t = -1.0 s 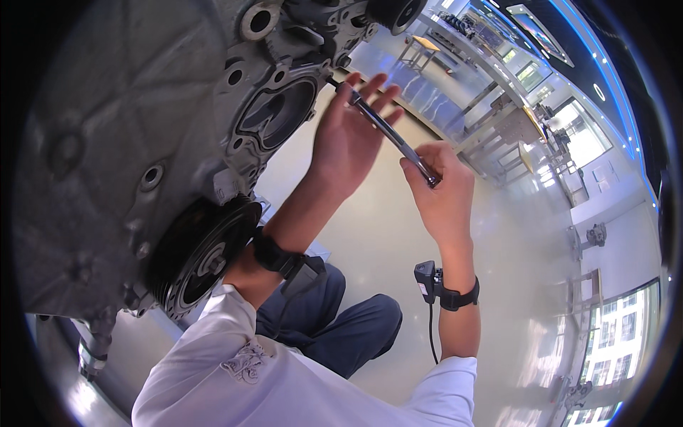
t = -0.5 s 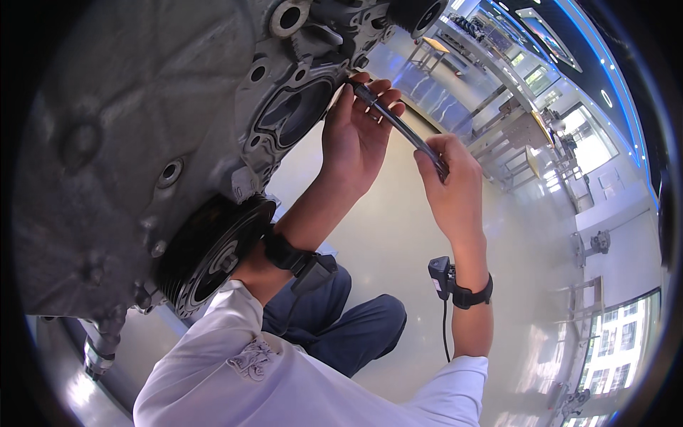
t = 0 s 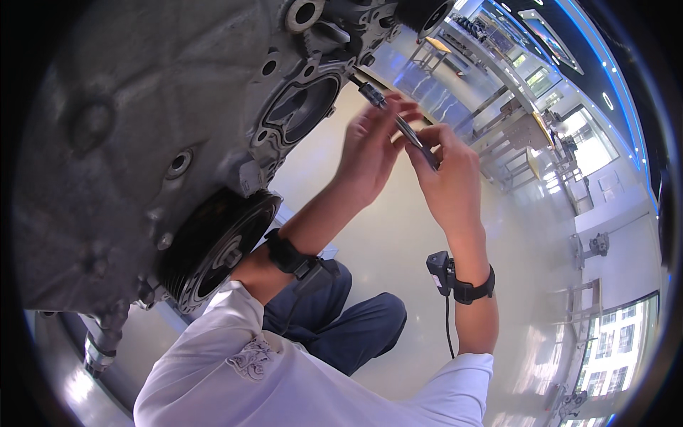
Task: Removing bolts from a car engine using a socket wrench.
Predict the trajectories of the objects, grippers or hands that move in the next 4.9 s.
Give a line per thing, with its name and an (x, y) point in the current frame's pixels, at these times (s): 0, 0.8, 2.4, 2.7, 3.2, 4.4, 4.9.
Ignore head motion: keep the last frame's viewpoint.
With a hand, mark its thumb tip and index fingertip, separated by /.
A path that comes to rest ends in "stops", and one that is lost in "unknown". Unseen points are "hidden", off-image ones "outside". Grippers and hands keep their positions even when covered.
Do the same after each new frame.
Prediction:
chrome socket with extension bar: (401, 123) (412, 119) (371, 236) (358, 271) (399, 278) (645, 141) (559, 239)
left hand: (405, 113)/(417, 112) (403, 96)/(419, 87) (381, 262)/(391, 239) (378, 281)/(391, 278) (437, 382)/(484, 292) unknown
right hand: (416, 146)/(428, 138) (447, 152)/(443, 152) (389, 272)/(377, 260) (386, 305)/(371, 285) (441, 348)/(431, 305) (654, 247)/(622, 219) (549, 339)/(522, 310)

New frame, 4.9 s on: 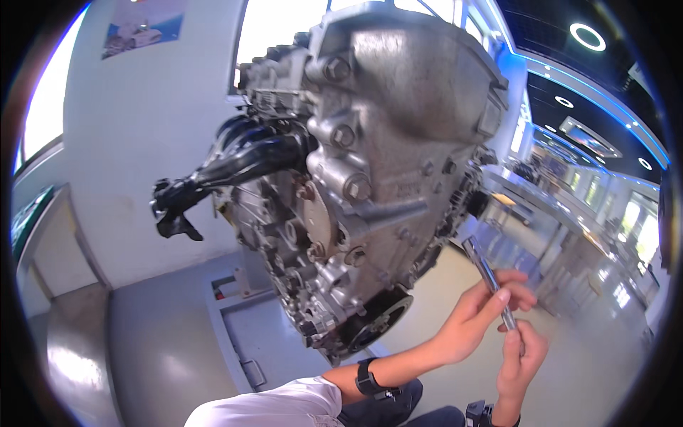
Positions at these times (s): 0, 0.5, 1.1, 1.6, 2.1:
chrome socket with extension bar: (493, 284) (482, 327) (490, 274) (501, 222) (488, 222)
left hand: (507, 290)/(524, 274) (492, 327)/(495, 330) (490, 260)/(489, 270) (495, 208)/(498, 220) (449, 186)/(477, 204)
right hand: (514, 329)/(506, 331) (489, 358)/(483, 356) (506, 296)/(502, 294) (521, 245)/(516, 245) (515, 250)/(518, 242)

